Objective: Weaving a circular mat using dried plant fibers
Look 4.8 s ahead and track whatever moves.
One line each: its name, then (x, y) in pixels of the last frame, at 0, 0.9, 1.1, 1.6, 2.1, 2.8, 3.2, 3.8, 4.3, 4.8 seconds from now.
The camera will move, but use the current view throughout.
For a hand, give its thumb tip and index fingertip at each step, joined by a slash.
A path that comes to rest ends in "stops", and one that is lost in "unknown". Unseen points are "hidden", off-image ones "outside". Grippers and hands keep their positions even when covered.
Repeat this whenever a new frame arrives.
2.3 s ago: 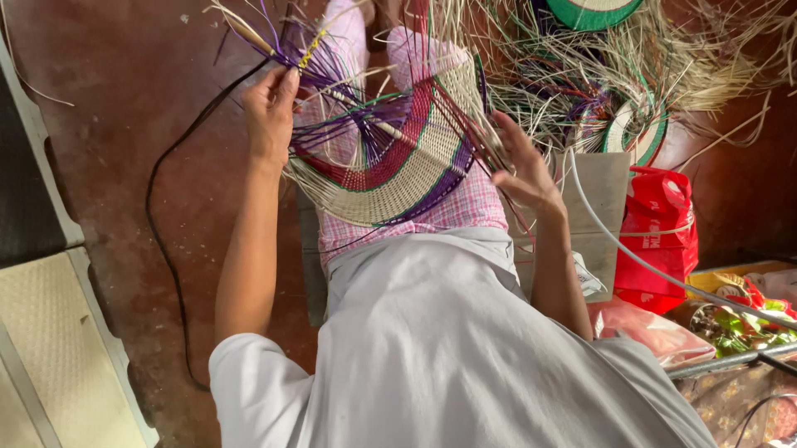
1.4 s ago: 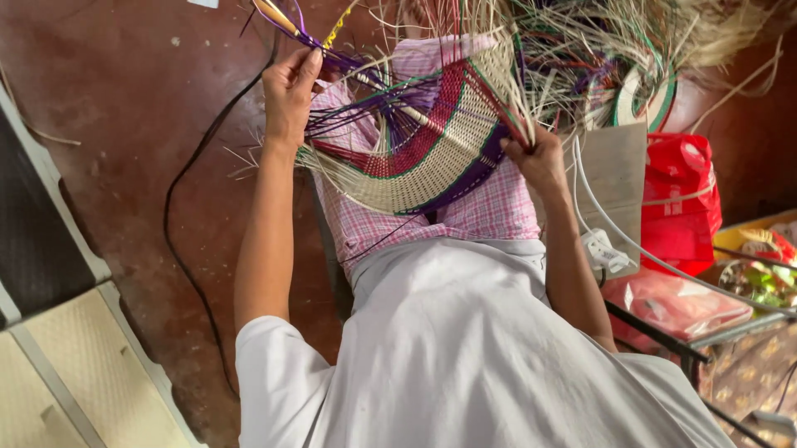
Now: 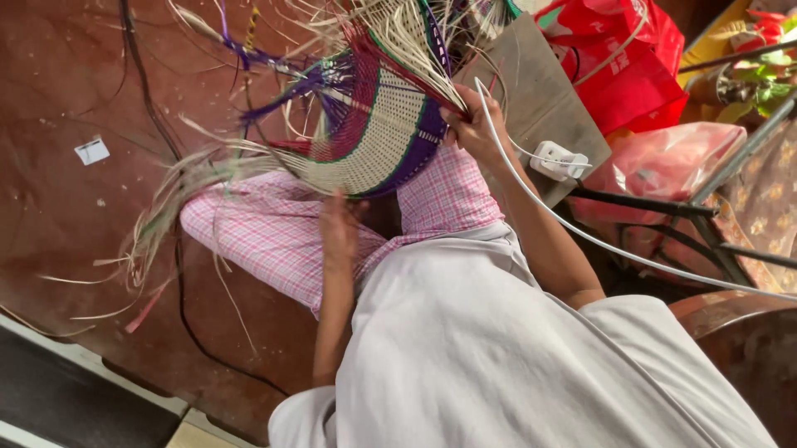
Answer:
partly woven purple, red and cream fiber mat: (361, 115) (362, 130) (354, 125) (241, 10) (333, 102) (338, 122) (336, 123) (323, 96) (349, 113) (343, 109)
left hand: (354, 195)/(351, 185) (333, 195)/(332, 190) (308, 188)/(315, 190) (270, 108)/(271, 105) (343, 152)/(341, 163) (342, 177)/(338, 187) (319, 165)/(319, 173) (312, 175)/(310, 168) (326, 191)/(318, 179) (404, 238)/(401, 238)
right hand: (442, 113)/(442, 88) (488, 72)/(484, 78) (491, 26)/(495, 17) outside (476, 15)/(488, 27) (472, 42)/(484, 50) (468, 14)/(473, 23) (466, 68)/outside (402, 13)/(411, 14) (404, 33)/(398, 29)

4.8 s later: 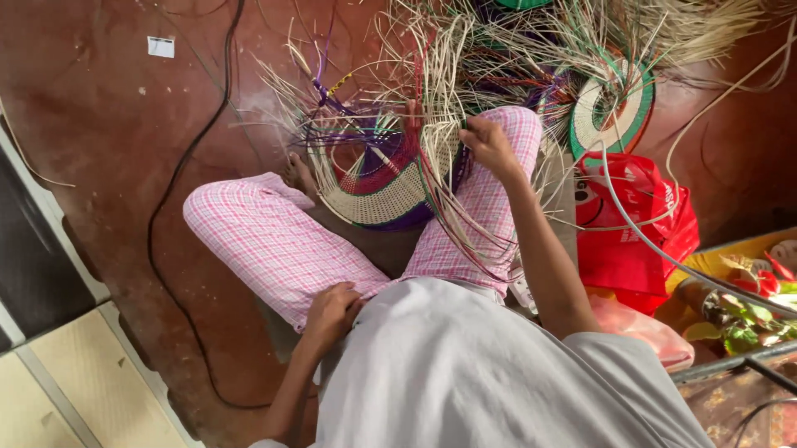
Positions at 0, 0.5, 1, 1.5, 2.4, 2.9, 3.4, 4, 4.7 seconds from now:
partly woven purple, red and cream fiber mat: (380, 164) (384, 157) (388, 158) (391, 156) (376, 183) (363, 198) (371, 226) (364, 228) (364, 230)
left hand: (365, 302)/(363, 299) (335, 297)/(332, 307) (230, 235)/(238, 243) (392, 271)/(390, 270) (393, 278)/(389, 277) (398, 274)/(400, 280) (336, 209)/(327, 203) (322, 193)/(324, 196) (316, 198)/(316, 203)
right hand: (465, 135)/(461, 128) (463, 127)/(466, 115) (469, 129)/(464, 123) (474, 125)/(469, 119) (439, 130)/(433, 127) (434, 142)/(428, 139) (421, 171)/(416, 170) (404, 177)/(402, 167) (417, 175)/(410, 161)

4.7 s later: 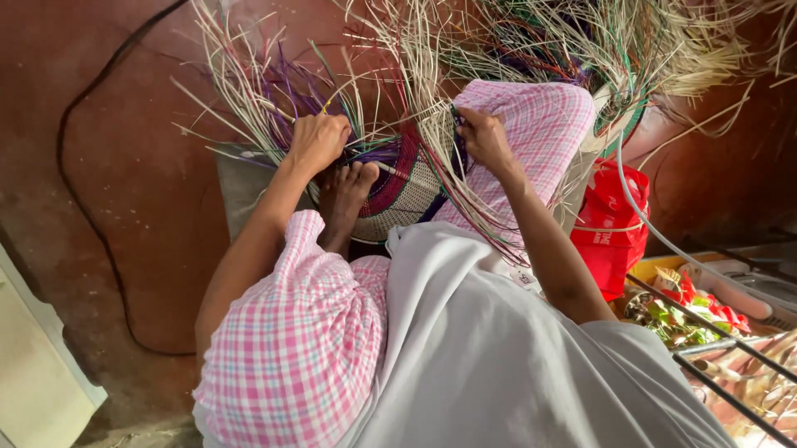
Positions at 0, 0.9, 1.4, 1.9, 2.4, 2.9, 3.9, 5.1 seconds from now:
left hand: (343, 130)/(340, 137) (379, 148)/(374, 148) (374, 126)/(378, 145) (340, 176)/(333, 173) (259, 196)/(245, 183) (397, 143)/(394, 141) (318, 187)/(314, 188) (392, 178)/(384, 174)
right hand: (456, 132)/(453, 114) (458, 135)/(450, 126) (477, 108)/(468, 97) (480, 184)/(482, 187) (533, 256)/(524, 242) (530, 240)/(532, 241) (456, 109)/(448, 104) (400, 123)/(402, 119)

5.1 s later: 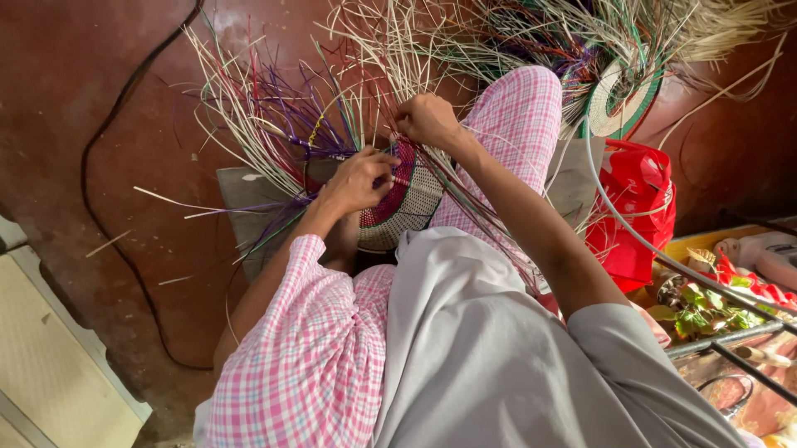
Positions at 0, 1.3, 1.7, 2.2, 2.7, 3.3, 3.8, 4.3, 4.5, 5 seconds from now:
partly woven purple, red and cream fiber mat: (384, 190) (395, 189) (394, 179) stops
left hand: (391, 187)/(383, 184) (330, 231)/(330, 232) (376, 113)/(367, 114) (392, 42)/(386, 53) unknown
right hand: (398, 128)/(399, 124) (383, 172)/(375, 165) (433, 96)/(438, 92) (440, 111)/(438, 106) (448, 94)/(447, 99) (442, 124)/(430, 87) (444, 112)/(429, 104) (392, 117)/(405, 111) (394, 124)/(414, 122) (394, 93)/(400, 87)

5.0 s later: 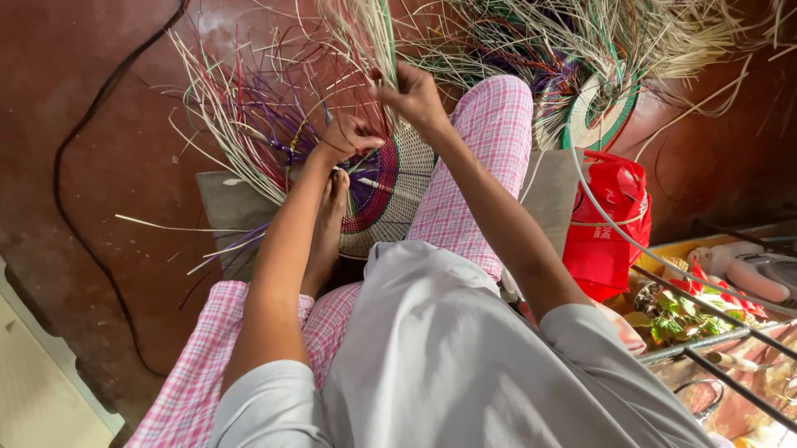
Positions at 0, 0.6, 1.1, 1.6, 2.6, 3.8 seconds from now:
left hand: (389, 145)/(380, 144) (394, 143)/(383, 135) (397, 142)/(387, 131) (396, 139)/(392, 132) (399, 135)/(389, 126) (387, 128)/(377, 125)
right hand: (373, 105)/(379, 100) (386, 135)/(393, 134) (386, 126)/(396, 126) (390, 140)/(404, 140) (379, 115)/(393, 118) (397, 140)/(403, 138)

